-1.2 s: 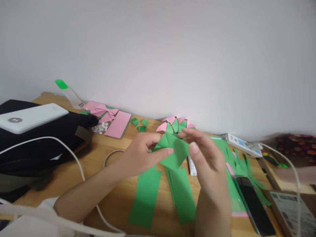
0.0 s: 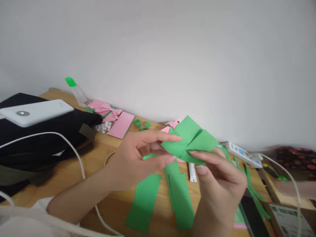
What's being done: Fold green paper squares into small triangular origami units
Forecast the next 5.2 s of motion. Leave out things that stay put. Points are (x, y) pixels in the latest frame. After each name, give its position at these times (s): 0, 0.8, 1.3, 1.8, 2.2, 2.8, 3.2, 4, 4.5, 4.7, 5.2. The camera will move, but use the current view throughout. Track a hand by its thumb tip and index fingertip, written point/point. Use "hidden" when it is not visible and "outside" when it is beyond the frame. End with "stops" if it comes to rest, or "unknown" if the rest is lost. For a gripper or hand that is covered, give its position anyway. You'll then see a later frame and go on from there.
folded green origami paper: (191, 140) (189, 139) (187, 140) (187, 141) (188, 143) (194, 142) (199, 142) (198, 142) (184, 141) stops
left hand: (174, 159)/(184, 142) (174, 149)/(179, 145) (178, 153)/(176, 148) (177, 151)/(175, 148) (176, 151)/(176, 151) (179, 151)/(174, 136) (174, 141)/(181, 133) (175, 147)/(184, 137) (183, 156)/(183, 154) (183, 157)/(184, 152) (179, 152)/(181, 145)
right hand: (192, 161)/(194, 153) (194, 156)/(203, 153) (191, 155)/(196, 153) (190, 156)/(197, 154) (180, 156)/(190, 145) (187, 150)/(192, 154) (191, 149)/(196, 157) (193, 148)/(198, 161) (177, 154)/(178, 155) (178, 153)/(180, 157) (201, 149)/(204, 155)

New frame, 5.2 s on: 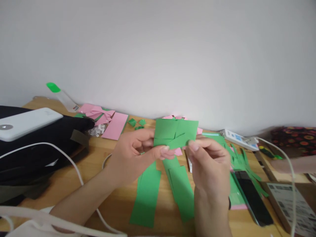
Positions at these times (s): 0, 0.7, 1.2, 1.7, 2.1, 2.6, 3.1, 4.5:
folded green origami paper: (176, 133) (174, 138) (185, 135) (172, 166) (170, 139) (178, 146) (174, 144) (184, 140)
left hand: (171, 147)/(173, 140) (176, 155)/(174, 144) (176, 160)/(176, 146) (167, 155)/(172, 146) (161, 136)/(156, 130) (161, 143)/(170, 143) (158, 145)/(166, 144) (171, 154)/(176, 158)
right hand: (192, 141)/(196, 147) (178, 150)/(181, 160) (198, 143)/(194, 157) (169, 151)/(170, 154) (197, 149)/(196, 130) (175, 161)/(171, 150) (180, 165)/(188, 139) (191, 151)/(193, 156)

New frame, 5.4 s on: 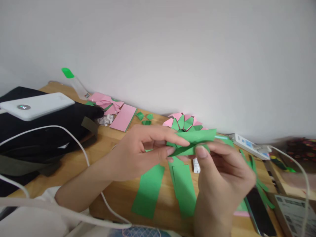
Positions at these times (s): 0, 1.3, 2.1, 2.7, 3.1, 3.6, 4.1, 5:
folded green origami paper: (193, 141) (193, 140) (202, 140) (215, 138) (205, 141) (209, 140) stops
left hand: (174, 148)/(194, 148) (181, 149)/(191, 147) (192, 150)/(192, 141) (187, 146)/(195, 134) (188, 146)/(202, 144) (189, 145)/(195, 135) (187, 139)/(192, 138) (188, 151)/(193, 139)
right hand: (193, 149)/(204, 146) (194, 144)/(215, 125) (206, 139)/(204, 145) (216, 139)/(214, 148) (206, 141)/(206, 143) (212, 140)/(212, 143) (212, 139)/(211, 146) (212, 140)/(210, 150)

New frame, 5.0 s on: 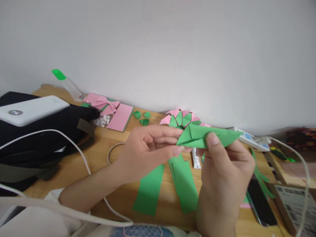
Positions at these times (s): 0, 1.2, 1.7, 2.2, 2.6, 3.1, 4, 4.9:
folded green origami paper: (205, 137) (209, 138) (196, 141) (190, 130) (191, 130) (198, 137) (200, 140) (179, 138)
left hand: (184, 148)/(189, 135) (181, 135)/(186, 132) (186, 150)/(187, 150) (180, 139)/(182, 136) (181, 140)/(184, 141) (179, 149)/(188, 143) (179, 148)/(184, 136) (177, 148)/(179, 136)
right hand: (208, 135)/(207, 145) (207, 135)/(207, 145) (193, 139)/(195, 141) (178, 144)/(183, 149) (187, 141)/(185, 148) (200, 146)/(204, 153) (198, 141)/(202, 158) (179, 138)/(184, 163)

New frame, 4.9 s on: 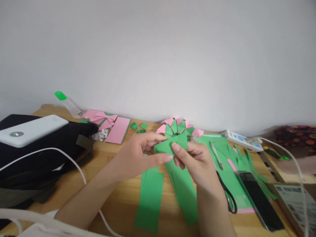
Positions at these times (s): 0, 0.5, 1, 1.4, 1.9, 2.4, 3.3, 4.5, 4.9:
folded green origami paper: (172, 145) (170, 138) (171, 142) (180, 141) (177, 142) (180, 152) (177, 150) (169, 147) (167, 154)
left hand: (171, 155)/(172, 144) (171, 151)/(169, 147) (172, 153)/(172, 148) (176, 158)/(173, 150) (174, 152)/(177, 154) (173, 151)/(174, 166) (175, 151)/(182, 162) (165, 143)/(168, 142) (168, 149)/(170, 148)
right hand: (171, 145)/(178, 168) (169, 150)/(172, 158) (182, 146)/(183, 152) (192, 143)/(194, 148) (190, 142)/(193, 150) (174, 151)/(177, 153) (191, 137)/(190, 157) (174, 152)/(172, 150) (173, 156)/(169, 140)

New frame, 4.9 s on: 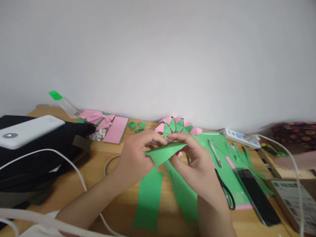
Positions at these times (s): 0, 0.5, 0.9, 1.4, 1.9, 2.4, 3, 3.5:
folded green origami paper: (164, 153) (165, 146) (167, 147) (164, 152) (159, 159) (177, 140) (177, 136) (165, 153)
left hand: (165, 148)/(168, 147) (156, 139)/(156, 123) (159, 142)/(163, 131) (156, 141)/(163, 129) (160, 141)/(156, 150) (162, 146)/(161, 135) (166, 146)/(167, 142) (153, 141)/(167, 139)
right hand: (171, 155)/(166, 139) (172, 151)/(172, 153) (165, 154)/(172, 168) (165, 159)/(161, 161) (160, 160)/(158, 145) (191, 131)/(192, 130) (196, 129)/(199, 128) (174, 152)/(166, 146)

